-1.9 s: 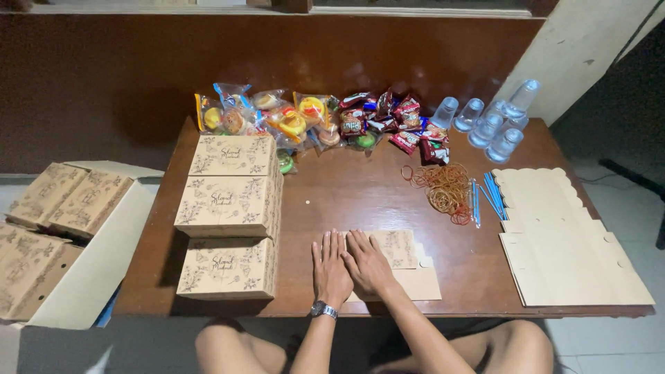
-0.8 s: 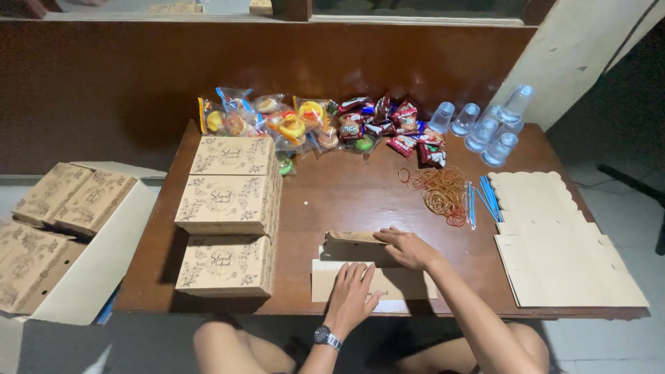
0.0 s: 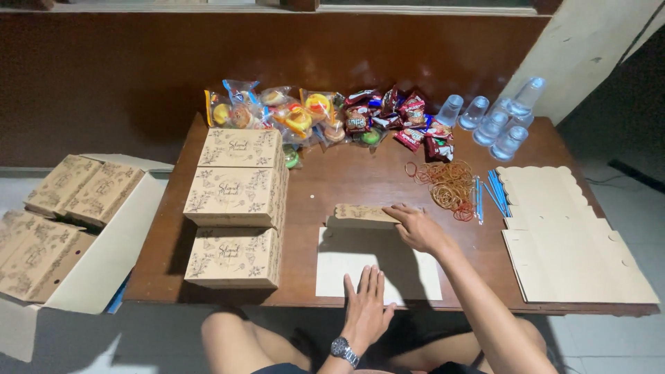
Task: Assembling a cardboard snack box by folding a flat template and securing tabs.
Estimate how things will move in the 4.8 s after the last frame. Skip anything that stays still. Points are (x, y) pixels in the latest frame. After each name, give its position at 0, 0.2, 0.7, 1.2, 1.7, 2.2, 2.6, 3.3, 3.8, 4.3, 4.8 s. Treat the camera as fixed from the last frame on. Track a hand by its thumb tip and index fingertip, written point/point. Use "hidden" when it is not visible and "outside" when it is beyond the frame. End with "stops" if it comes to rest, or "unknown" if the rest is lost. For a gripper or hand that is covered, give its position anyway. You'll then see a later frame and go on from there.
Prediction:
left hand: (396, 303)/(382, 273) (390, 292)/(379, 278) (393, 310)/(377, 283) (385, 257)/(382, 247) (379, 245)/(371, 223) (375, 251)/(369, 223) (377, 246)/(370, 224) (402, 237)/(396, 220) (400, 238)/(392, 220) (359, 239)/(350, 220) (353, 242)/(345, 221)
right hand: (399, 224)/(384, 208) (400, 253)/(384, 230) (397, 284)/(382, 253) (382, 287)/(382, 255) (382, 261)/(383, 250) (361, 240)/(364, 221) (374, 242)/(374, 223) (390, 251)/(394, 223) (393, 247)/(398, 223) (389, 244)/(399, 222) (377, 240)/(386, 220)

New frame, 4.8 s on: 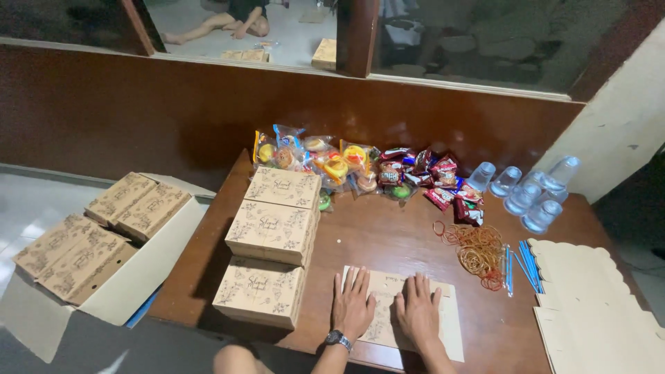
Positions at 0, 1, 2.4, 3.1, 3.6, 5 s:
flat cardboard snack box template: (397, 310) (399, 310) (403, 296) (403, 286) stops
left hand: (375, 294)/(369, 270) (374, 293)/(367, 269) (347, 295)/(356, 285) (360, 293)/(363, 278) (434, 346)/(433, 324) (424, 334)/(426, 330)
right hand: (399, 295)/(410, 276) (405, 297)/(417, 276) (427, 249)/(435, 245) (441, 331)/(458, 316) (437, 333)/(465, 327) (437, 334)/(437, 329)

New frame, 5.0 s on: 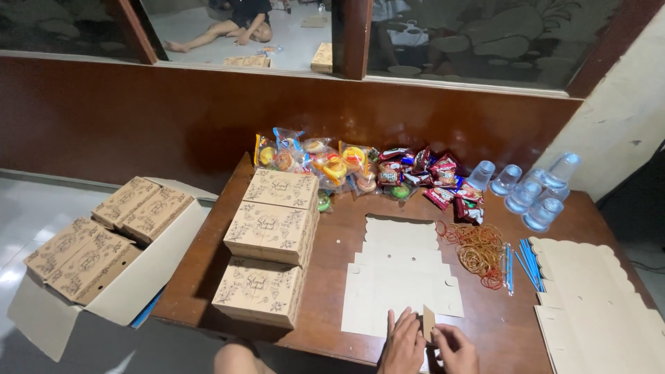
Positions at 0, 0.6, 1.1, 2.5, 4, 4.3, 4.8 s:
right hand: (435, 333)/(435, 328) (425, 331)/(435, 314) (428, 333)/(434, 311) (432, 344)/(439, 335) (430, 298)/(456, 309) (452, 289)/(442, 294) (427, 302)/(428, 296)

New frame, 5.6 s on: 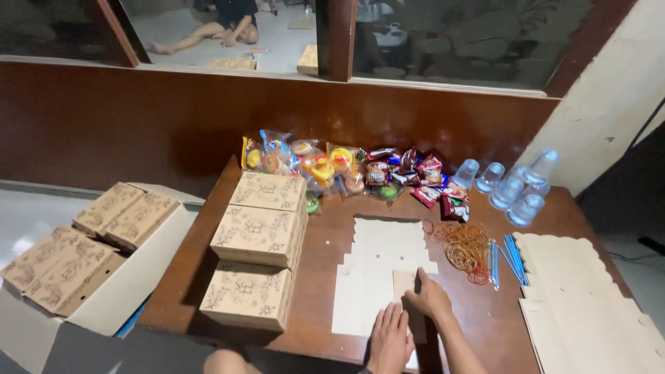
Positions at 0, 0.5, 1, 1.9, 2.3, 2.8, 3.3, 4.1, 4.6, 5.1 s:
right hand: (410, 292)/(421, 266) (410, 292)/(419, 275) (416, 327)/(419, 313) (412, 286)/(418, 269) (415, 309)/(416, 300) (415, 335)/(419, 326) (425, 284)/(442, 273) (429, 269)/(439, 263) (429, 261)/(434, 261) (419, 262)/(414, 260)

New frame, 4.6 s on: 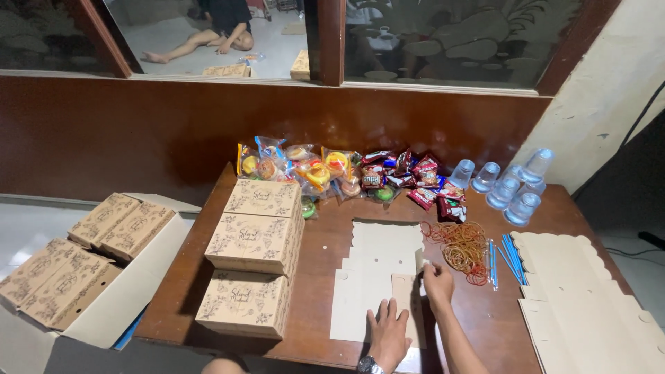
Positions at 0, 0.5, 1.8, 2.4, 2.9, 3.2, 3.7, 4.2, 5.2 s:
left hand: (410, 339)/(405, 311) (411, 339)/(406, 312) (411, 340)/(406, 313) (408, 339)/(405, 315) (409, 338)/(406, 311) (411, 338)/(407, 311) (410, 340)/(406, 312) (409, 338)/(406, 313) (362, 334)/(329, 317)
right hand: (428, 264)/(432, 263) (418, 266)/(413, 264) (412, 269)/(413, 268) (411, 284)/(413, 279) (418, 278)/(428, 273) (425, 282)/(425, 278) (413, 269)/(414, 255) (414, 283)/(414, 278) (374, 311)/(395, 289)

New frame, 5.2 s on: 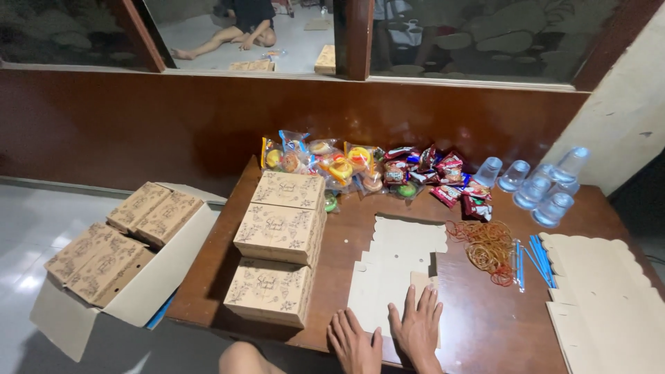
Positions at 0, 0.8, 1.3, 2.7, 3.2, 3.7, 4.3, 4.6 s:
left hand: (379, 329)/(347, 310) (393, 339)/(391, 311) (393, 342)/(392, 317) (396, 340)/(384, 311) (391, 360)/(383, 335) (378, 317)/(361, 294) (384, 314)/(363, 292) (395, 313)/(387, 291)

